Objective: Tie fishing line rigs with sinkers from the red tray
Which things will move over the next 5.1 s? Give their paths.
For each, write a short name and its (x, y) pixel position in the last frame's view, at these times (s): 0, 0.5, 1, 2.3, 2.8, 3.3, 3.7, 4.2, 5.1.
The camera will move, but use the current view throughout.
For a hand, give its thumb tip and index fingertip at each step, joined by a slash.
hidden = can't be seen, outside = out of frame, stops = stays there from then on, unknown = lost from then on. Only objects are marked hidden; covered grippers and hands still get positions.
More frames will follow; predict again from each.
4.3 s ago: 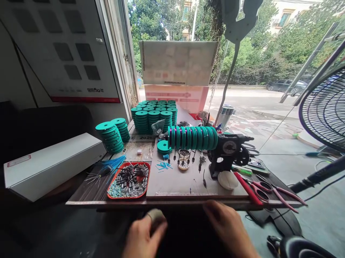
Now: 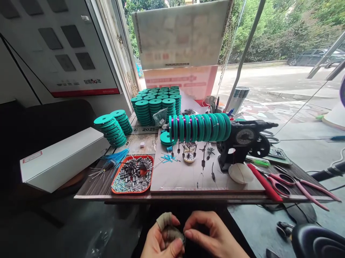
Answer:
fishing line rig with blue tube: (184, 236) (184, 232) (184, 227) (182, 229) (180, 228) stops
right hand: (183, 230)/(183, 235) (186, 223)/(187, 231) (189, 219)/(190, 227) (185, 227)/(186, 234) (184, 230)/(185, 238) (182, 228)/(185, 234) stops

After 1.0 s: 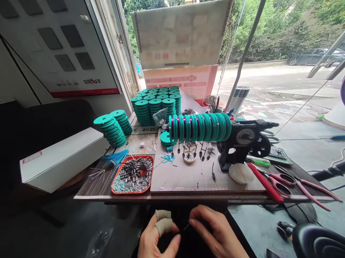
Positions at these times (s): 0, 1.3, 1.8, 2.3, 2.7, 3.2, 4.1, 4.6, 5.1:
right hand: (190, 220)/(191, 227) (185, 227)/(187, 235) (184, 231)/(185, 238) (182, 229)/(185, 235) (181, 229)/(184, 235) (181, 229)/(184, 234) (183, 231)/(183, 234) (186, 234)/(185, 236) (183, 230)/(181, 233)

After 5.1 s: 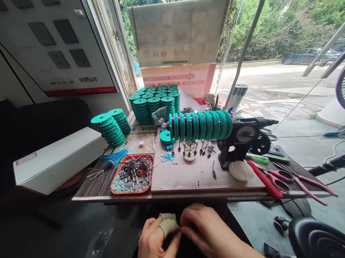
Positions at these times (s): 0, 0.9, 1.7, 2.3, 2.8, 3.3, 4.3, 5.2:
fishing line rig with blue tube: (180, 228) (179, 224) (180, 220) (180, 223) (181, 225) (181, 227) (171, 227) (166, 216)
right hand: (185, 229)/(183, 232) (185, 219)/(187, 227) (186, 220)/(180, 217) (186, 222)/(185, 228) (186, 224)/(186, 232) (185, 226)/(186, 234) (175, 226)/(176, 226) (173, 211)/(175, 221)

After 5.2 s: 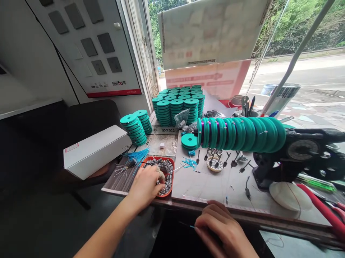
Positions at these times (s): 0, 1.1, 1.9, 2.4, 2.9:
fishing line rig with blue tube: (190, 226) (189, 224) (189, 218) stops
left hand: (162, 183)/(163, 186) (161, 182)/(165, 177) (182, 213)/(173, 199) (181, 211)/(175, 199) (181, 212)/(179, 205)

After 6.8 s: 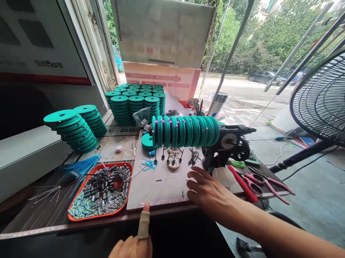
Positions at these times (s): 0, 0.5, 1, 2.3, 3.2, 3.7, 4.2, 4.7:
fishing line rig with blue tube: hidden (174, 233) (175, 223) (173, 218) hidden hidden hidden (178, 232)
right hand: (192, 197)/(196, 202) (176, 235)/(185, 243) (173, 228)/(176, 230) (176, 224)/(172, 222) (177, 228)/(182, 233) (183, 225)/(188, 231) (181, 225)/(186, 229) (178, 231)/(178, 229)

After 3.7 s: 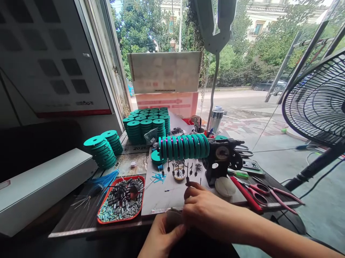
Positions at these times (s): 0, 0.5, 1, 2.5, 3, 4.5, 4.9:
fishing line rig with blue tube: hidden hidden (184, 228) (175, 224) (163, 222) (171, 232) (171, 232)
left hand: (189, 224)/(187, 225) (189, 224)/(187, 236) (187, 229)/(186, 232) (179, 227)/(177, 228) (163, 219)/(163, 220) (170, 231)/(174, 244) (170, 233)/(173, 246)
right hand: (188, 221)/(192, 226) (186, 222)/(191, 226) (184, 225)/(185, 228) outside/(192, 246) (172, 209)/(170, 216) (174, 227)/(175, 231) (177, 232)/(172, 235)

